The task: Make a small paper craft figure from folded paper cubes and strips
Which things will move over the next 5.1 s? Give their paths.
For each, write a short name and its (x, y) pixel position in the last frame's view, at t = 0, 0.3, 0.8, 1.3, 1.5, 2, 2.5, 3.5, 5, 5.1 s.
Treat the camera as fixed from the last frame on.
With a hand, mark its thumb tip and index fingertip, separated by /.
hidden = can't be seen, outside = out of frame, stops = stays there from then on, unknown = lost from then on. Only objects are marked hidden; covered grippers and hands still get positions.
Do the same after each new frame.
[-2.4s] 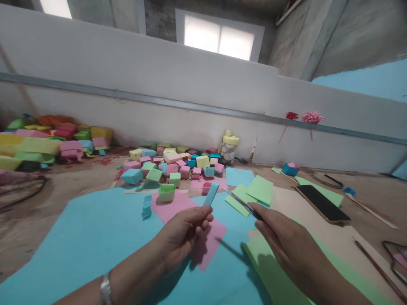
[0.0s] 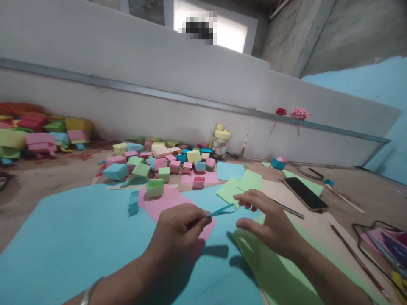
light blue paper strip: (221, 211) (225, 217) (221, 219) (223, 224) (222, 227) (223, 236) (223, 229) (222, 224) stops
left hand: (209, 223)/(210, 228) (208, 224)/(214, 229) (210, 225)/(211, 233) (210, 229)/(212, 232) (207, 231)/(210, 237) (224, 246)/(227, 235) (218, 236)/(221, 247) (205, 221)/(216, 217) (216, 217)/(218, 220) (214, 214)/(216, 216)
right hand: (240, 217)/(235, 200) (237, 220)/(233, 214) (236, 219)/(236, 221) (236, 224)/(246, 233) (232, 231)/(229, 229) (228, 236)/(229, 247) (231, 229)/(230, 228) (239, 228)/(234, 230) (231, 230)/(226, 236) (229, 231)/(223, 237)

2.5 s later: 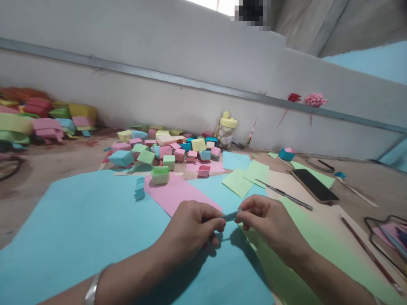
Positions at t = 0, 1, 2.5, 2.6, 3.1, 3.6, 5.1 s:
light blue paper strip: (230, 217) (230, 212) (227, 213) (228, 211) (227, 212) (232, 217) (236, 224)
left hand: (225, 224)/(228, 234) (212, 209)/(223, 205) (223, 205)/(226, 208) (221, 202)/(223, 204) (222, 200)/(222, 203) (225, 215)/(230, 214) (232, 230)/(239, 250)
right hand: (238, 217)/(237, 216) (248, 217)/(243, 219) (238, 218)/(233, 224) (236, 220)/(230, 225) (237, 218)/(242, 235) (243, 221)/(240, 229) (242, 226)/(239, 230)

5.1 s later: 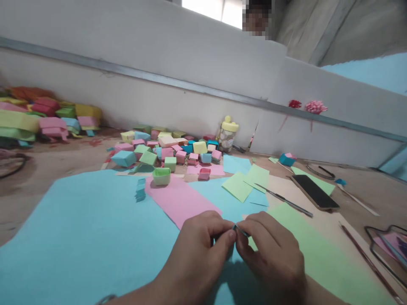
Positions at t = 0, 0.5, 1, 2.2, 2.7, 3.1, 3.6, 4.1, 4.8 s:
light blue paper strip: (235, 228) (228, 224) (227, 221) (234, 227) (234, 224) (232, 222) (227, 219) (221, 220) (233, 234)
left hand: (232, 234)/(238, 254) (226, 225)/(233, 241) (224, 221)/(233, 237) (227, 231)/(237, 241) (229, 232)/(236, 249) (227, 227)/(238, 244) (225, 218)/(241, 238) (230, 234)/(236, 228) (231, 238)/(243, 219)
right hand: (241, 230)/(238, 233) (234, 238)/(229, 221) (235, 236)/(228, 218) (244, 228)/(239, 234) (237, 225)/(237, 232) (237, 230)/(229, 227) (242, 214)/(235, 232) (241, 218)/(228, 226) (241, 233)/(242, 242)

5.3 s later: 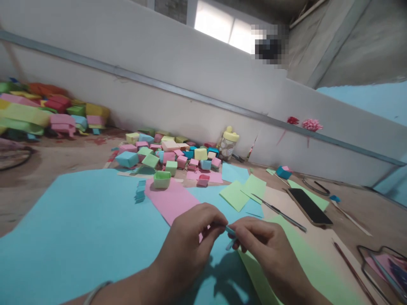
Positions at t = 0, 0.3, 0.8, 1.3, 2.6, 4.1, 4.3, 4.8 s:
light blue paper strip: (230, 234) (229, 238) (227, 230) (227, 229) (234, 251) (227, 231) stops
left hand: (221, 226)/(227, 233) (221, 230)/(230, 222) (222, 232)/(226, 227) (223, 232)/(226, 231) (228, 242)/(240, 250) (228, 226)/(226, 220) (228, 226)/(226, 221) (229, 230)/(232, 226)
right hand: (234, 232)/(229, 240) (232, 241)/(227, 247) (232, 238)/(229, 246) (232, 237)/(231, 248) (231, 240)/(225, 242) (236, 234)/(229, 228) stops

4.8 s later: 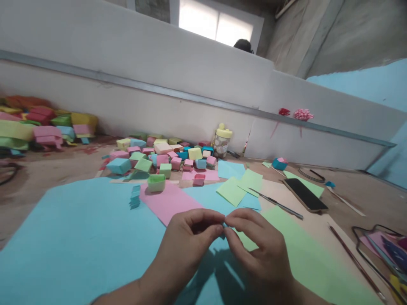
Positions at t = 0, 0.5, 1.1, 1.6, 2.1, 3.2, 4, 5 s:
light blue paper strip: (225, 226) (223, 228) (221, 236) (224, 232) (218, 227) (218, 235) (218, 245) (224, 228)
left hand: (223, 225)/(226, 222) (220, 227)/(222, 228) (222, 236)/(223, 240) (227, 224)/(223, 228) (219, 219)/(219, 217) (212, 235)/(216, 239) (212, 241)/(222, 245) (211, 234)/(216, 240)
right hand: (232, 230)/(225, 225) (232, 229)/(225, 229) (231, 232)/(223, 242) (229, 223)/(225, 228) (234, 236)/(219, 222) (230, 241)/(224, 241) (225, 248)/(225, 255) (227, 231)/(231, 236)

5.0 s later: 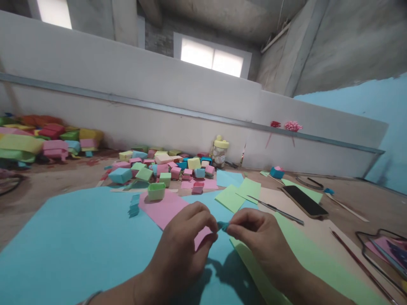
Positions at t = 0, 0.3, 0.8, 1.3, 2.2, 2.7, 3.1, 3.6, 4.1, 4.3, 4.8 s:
light blue paper strip: (223, 226) (222, 229) (220, 228) (213, 218) (215, 213) (215, 222) (215, 227) (217, 230) (218, 230) (217, 228) (217, 227)
left hand: (210, 233)/(215, 239) (220, 236)/(219, 234) (219, 235)/(224, 242) (216, 218)/(213, 228) (213, 217)/(211, 222) (214, 221)/(211, 230) (219, 228)/(212, 236) (221, 231)/(216, 246) (225, 239)/(216, 251) (225, 236)/(217, 248) (225, 240)/(221, 248)
right hand: (226, 229)/(230, 234) (224, 232)/(225, 234) (231, 236)/(220, 233) (235, 221)/(231, 223) (228, 230)/(219, 217) (229, 237)/(220, 239) (224, 241)/(223, 243) (224, 240)/(228, 241) (225, 241)/(231, 236) (224, 244)/(231, 239) (222, 242)/(236, 262)

